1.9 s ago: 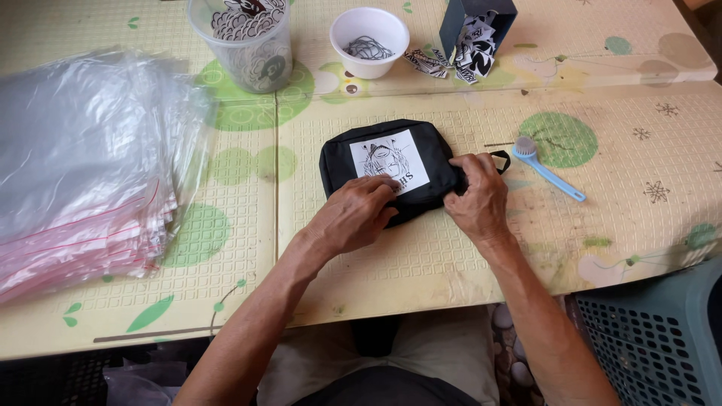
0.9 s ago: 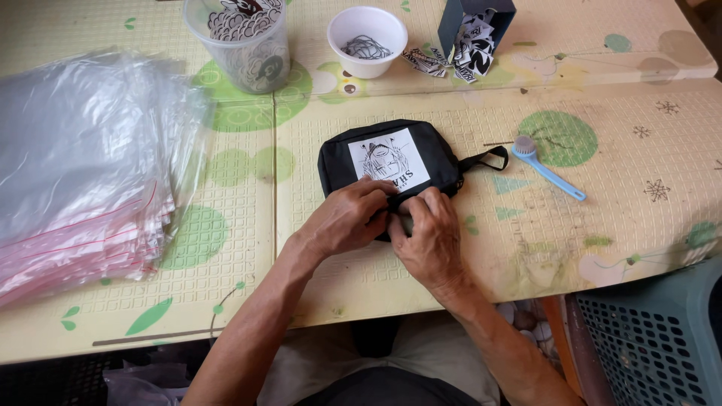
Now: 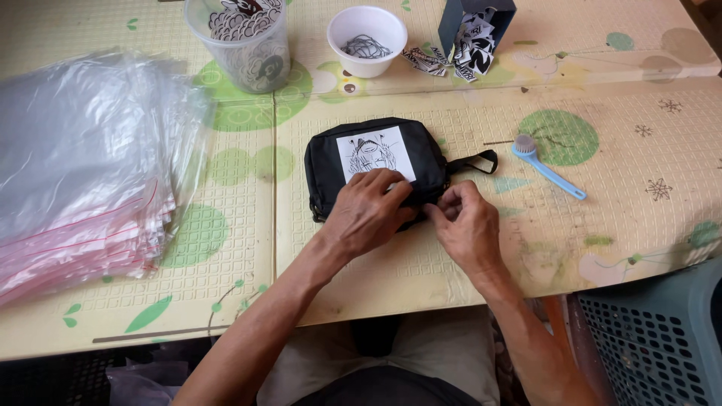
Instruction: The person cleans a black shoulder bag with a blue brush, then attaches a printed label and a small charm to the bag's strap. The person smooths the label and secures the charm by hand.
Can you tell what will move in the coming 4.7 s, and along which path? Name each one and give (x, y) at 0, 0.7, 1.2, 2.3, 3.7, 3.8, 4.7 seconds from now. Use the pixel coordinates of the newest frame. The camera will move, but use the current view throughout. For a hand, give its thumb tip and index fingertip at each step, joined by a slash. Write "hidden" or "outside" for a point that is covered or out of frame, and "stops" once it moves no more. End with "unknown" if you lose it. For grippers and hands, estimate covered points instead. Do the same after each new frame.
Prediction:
left hand: (409, 207)/(406, 194) (406, 203)/(410, 199) (406, 205)/(413, 202) (411, 206)/(408, 205) (400, 186)/(392, 169) (404, 183)/(392, 145) (397, 187)/(388, 137)
right hand: (428, 206)/(445, 203) (437, 197)/(438, 194) (439, 184)/(454, 172) (440, 191)/(443, 190) (434, 162)/(436, 170) (424, 113)/(426, 119) (360, 33)/(366, 34)

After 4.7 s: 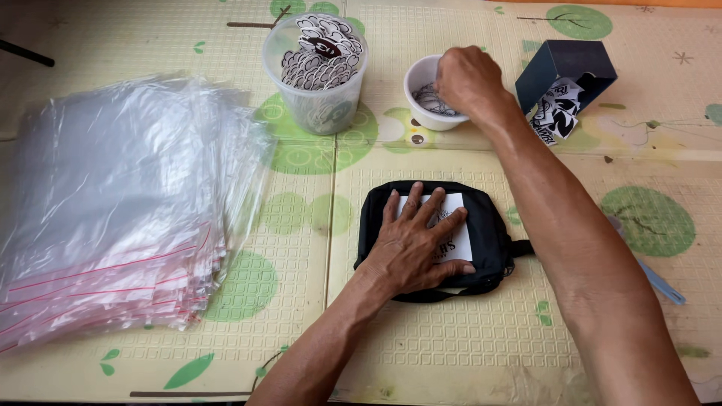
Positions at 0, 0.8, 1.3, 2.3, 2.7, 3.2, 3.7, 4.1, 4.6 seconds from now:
small metal ball chain: hidden (461, 70) (469, 59) (447, 176) (457, 196) (450, 208) (445, 206) (446, 207) (452, 214)
small metal ball chain: hidden hidden hidden (483, 85) (476, 105) stops
left hand: (471, 270)/(464, 211) (473, 272)/(464, 211) (473, 267)/(459, 204) (439, 195)/(440, 197) (439, 205)/(438, 211) (449, 207)/(448, 210) (439, 206)/(441, 208) (440, 208)/(438, 216) (452, 216)/(444, 222)
right hand: (437, 85)/(442, 86) (472, 45)/(474, 47) (501, 15)/(502, 6) (498, 50)/(501, 46) (466, 149)/(459, 148) (451, 208)/(452, 202) (441, 208)/(444, 200) (442, 211)/(446, 201) (444, 225)/(458, 206)

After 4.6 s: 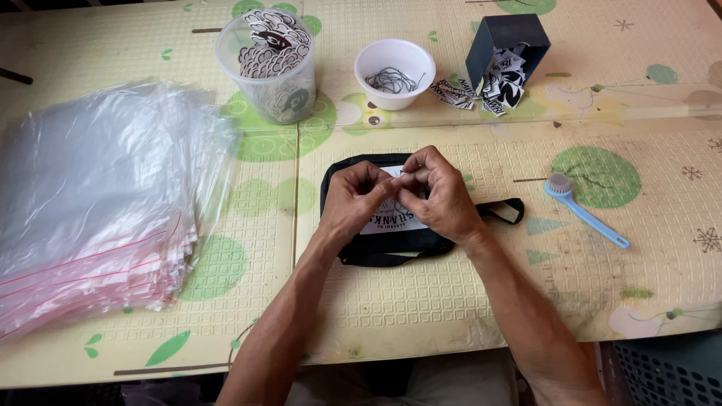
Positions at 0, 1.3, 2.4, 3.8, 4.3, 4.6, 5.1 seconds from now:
small metal ball chain: (398, 179) (394, 178) (398, 179) (457, 239) (450, 244) stops
left hand: (397, 180)/(392, 187) (391, 175)/(386, 156) (396, 180)/(391, 166) (442, 242)/(442, 239) stops
right hand: (393, 190)/(403, 171) (399, 177)/(395, 176) (403, 177)/(402, 180) (465, 236)/(464, 238) (455, 242)/(455, 245) (453, 243)/(451, 246) (448, 246)/(449, 247)

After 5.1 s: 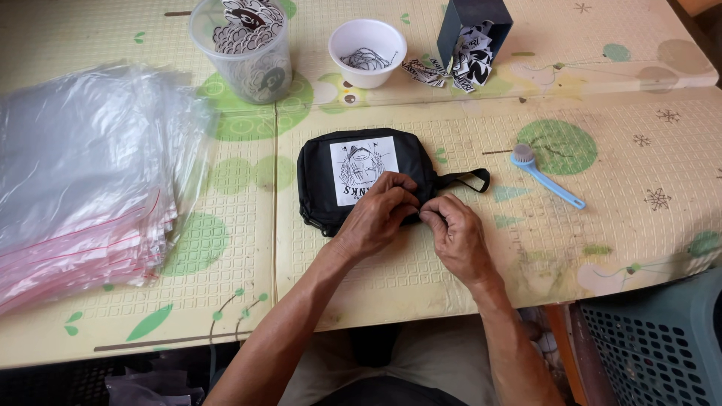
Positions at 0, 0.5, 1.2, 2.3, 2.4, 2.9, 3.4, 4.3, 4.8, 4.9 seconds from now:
left hand: (415, 207)/(414, 207) (414, 217)/(415, 211) (414, 210)/(412, 209) (413, 206)/(410, 199) (412, 206)/(411, 199) (412, 207)/(409, 199) (410, 207)/(409, 200) (409, 206)/(404, 198) stops

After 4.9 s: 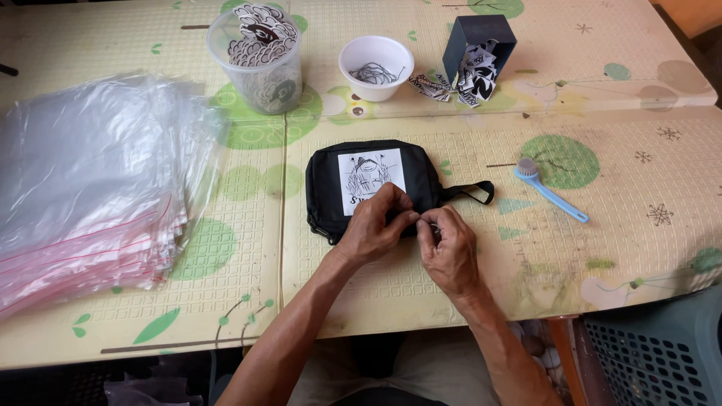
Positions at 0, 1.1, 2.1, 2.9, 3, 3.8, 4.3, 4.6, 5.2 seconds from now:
skull and crossbones tag: hidden hidden hidden hidden hidden (333, 148) (395, 202) (394, 222) (399, 224)
left hand: (414, 216)/(407, 208) (413, 218)/(409, 208) (278, 51)/(272, 47) (236, 20)/(233, 18) (222, 11)/(228, 23) (321, 123)/(308, 97) (396, 203)/(373, 172) (397, 203)/(404, 188) (401, 205)/(403, 198)

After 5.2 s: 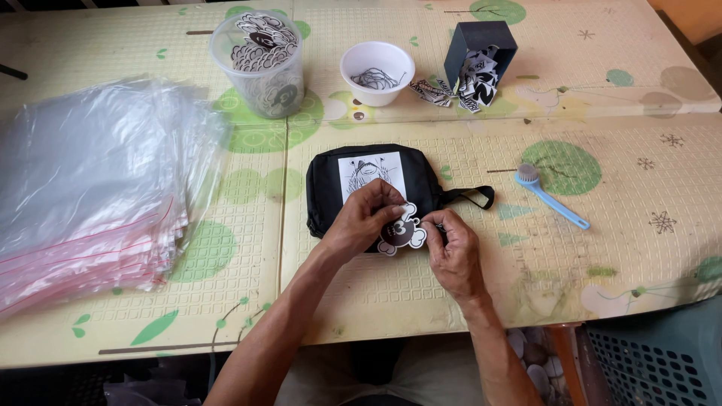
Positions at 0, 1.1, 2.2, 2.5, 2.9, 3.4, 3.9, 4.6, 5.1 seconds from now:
skull and crossbones tag: (398, 229) (412, 226) (412, 223) (416, 223) (417, 225) (416, 231) (418, 233) (419, 242) (422, 252)
left hand: (401, 209)/(403, 203) (414, 215)/(411, 212) (415, 228)/(419, 221) (414, 232)/(419, 223) (412, 235)/(419, 226) (417, 241)/(420, 227) (409, 217)/(415, 216) (417, 225)/(419, 216) (426, 221)/(421, 219)

